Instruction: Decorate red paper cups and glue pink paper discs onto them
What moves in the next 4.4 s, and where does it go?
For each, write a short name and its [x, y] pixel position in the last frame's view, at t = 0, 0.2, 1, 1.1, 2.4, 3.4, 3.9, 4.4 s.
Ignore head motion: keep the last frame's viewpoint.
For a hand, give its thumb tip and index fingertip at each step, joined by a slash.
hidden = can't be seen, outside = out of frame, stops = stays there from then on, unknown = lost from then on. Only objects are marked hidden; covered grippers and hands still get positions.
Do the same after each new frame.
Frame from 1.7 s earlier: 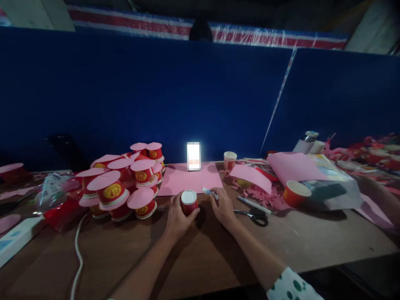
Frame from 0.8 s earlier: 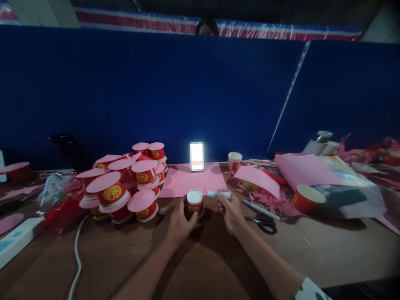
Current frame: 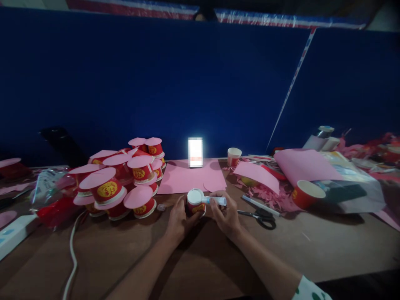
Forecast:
left hand: [201, 209]/[194, 197] [201, 209]/[195, 197] [202, 209]/[196, 197] [202, 208]/[195, 197] [201, 209]/[194, 197] [200, 209]/[193, 196] [194, 209]/[187, 191] [197, 215]/[191, 193]
right hand: [211, 200]/[210, 200] [210, 200]/[209, 200] [210, 202]/[208, 203] [210, 203]/[209, 203] [211, 202]/[211, 203] [212, 204]/[210, 203] [209, 203]/[210, 201] [215, 188]/[218, 182]

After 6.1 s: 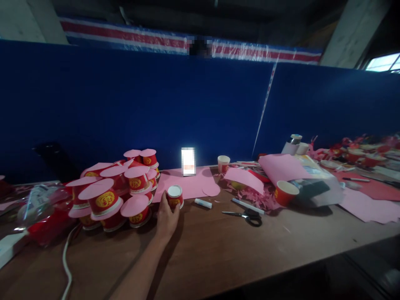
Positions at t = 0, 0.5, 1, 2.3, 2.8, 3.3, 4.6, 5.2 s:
white glue stick: [203, 203] [203, 203] [203, 203] hidden [202, 222] [198, 225] [205, 222] [206, 226]
pink paper disc: [211, 188] [210, 188] [209, 187] [200, 225] stops
left hand: [177, 202]/[166, 189] [182, 205]/[160, 191] [187, 211]/[181, 195] [192, 228]/[197, 226] stops

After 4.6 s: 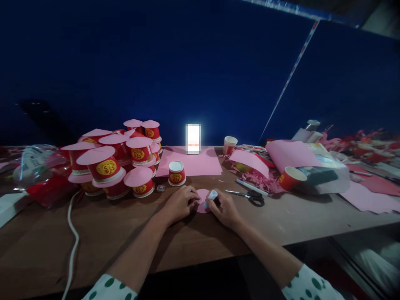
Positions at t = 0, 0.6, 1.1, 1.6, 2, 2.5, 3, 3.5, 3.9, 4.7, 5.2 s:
white glue stick: [211, 198] [211, 202] [204, 203] [205, 200] [208, 197] [206, 200] [204, 202] [223, 180] [223, 168] [228, 170] [228, 170]
left hand: [198, 202]/[202, 201] [198, 203]/[201, 202] [198, 203]/[201, 202] [197, 203]/[202, 202] [196, 202]/[202, 201] [197, 203]/[202, 201] [198, 203]/[201, 202] [197, 200]/[203, 196] [196, 199]/[201, 194] [196, 196]/[197, 193] [196, 197]/[197, 192]
right hand: [209, 199]/[210, 202] [207, 201]/[207, 207] [202, 208]/[200, 205] [204, 205]/[203, 205] [206, 200]/[204, 199] [204, 202]/[203, 201] [203, 206]/[202, 205] [222, 182]/[221, 176] [225, 170]/[227, 170] [211, 195]/[213, 191] [210, 197]/[209, 190]

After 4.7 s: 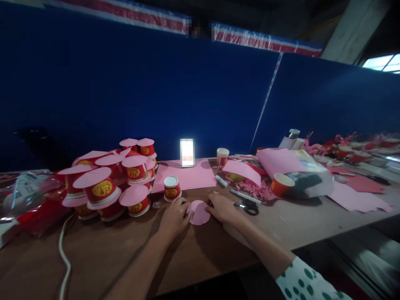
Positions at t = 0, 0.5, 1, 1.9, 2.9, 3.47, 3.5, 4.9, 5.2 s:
pink paper disc: [199, 212] [199, 213] [197, 211] [200, 192] [200, 192] [201, 192] [201, 192] [201, 192] [199, 195]
left hand: [192, 211]/[193, 207] [192, 211]/[194, 206] [191, 205]/[191, 197] [200, 192]/[199, 192] [200, 196]/[199, 195] [203, 195]/[200, 194] [203, 195]/[200, 195] [205, 197]/[198, 188] [203, 196]/[197, 186]
right hand: [207, 208]/[208, 204] [206, 210]/[205, 203] [202, 207]/[202, 200] [207, 195]/[205, 195] [209, 193]/[208, 194] [207, 193]/[208, 193] [207, 193]/[208, 193] [206, 201]/[205, 191] [204, 203]/[202, 192]

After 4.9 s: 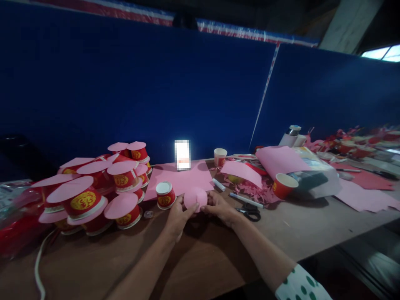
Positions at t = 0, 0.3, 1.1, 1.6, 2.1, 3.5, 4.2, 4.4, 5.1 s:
red paper cup with gold emblem: [165, 195] [165, 195] [165, 195] [165, 195] [165, 195] [165, 195] [165, 195] [165, 196] [185, 207]
pink paper disc: [196, 199] [194, 202] [192, 201] [192, 202] [192, 205] [197, 218] [201, 207] [201, 208] [204, 201]
left hand: [200, 204]/[193, 194] [198, 204]/[192, 192] [198, 204]/[189, 190] [197, 203]/[189, 191] [195, 201]/[187, 191] [198, 204]/[193, 193] [184, 195]/[176, 192] [170, 195]/[152, 188] [187, 211]/[173, 190]
right hand: [201, 210]/[201, 198] [200, 212]/[197, 198] [198, 212]/[198, 200] [201, 209]/[202, 199] [201, 206]/[202, 197] [202, 202]/[203, 196] [208, 196]/[208, 191] [208, 196]/[208, 191] [212, 192]/[211, 187]

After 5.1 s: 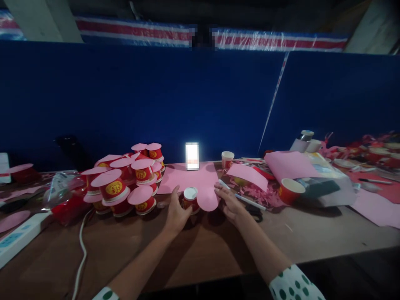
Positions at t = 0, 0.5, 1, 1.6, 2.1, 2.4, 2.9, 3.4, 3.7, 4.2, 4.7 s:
red paper cup with gold emblem: [190, 200] [189, 208] stops
pink paper disc: [208, 197] [201, 191] [196, 196] [195, 197] [194, 197] stops
left hand: [192, 205]/[181, 186] [180, 193]/[179, 188] [189, 186]/[185, 184] [192, 188]/[187, 186] [190, 188]/[188, 187] [187, 190]/[185, 188] [187, 193]/[186, 189] [187, 194]/[187, 189] [187, 194]/[186, 189] [184, 195]/[182, 192] [193, 197]/[187, 190]
right hand: [215, 190]/[215, 186] [208, 183]/[211, 182] [201, 187]/[205, 185] [201, 188]/[205, 186] [200, 187]/[204, 186] [205, 191]/[207, 187] [199, 211]/[188, 202] [195, 214]/[188, 203] [196, 213]/[188, 203] [195, 215]/[204, 192] [194, 212]/[200, 199]

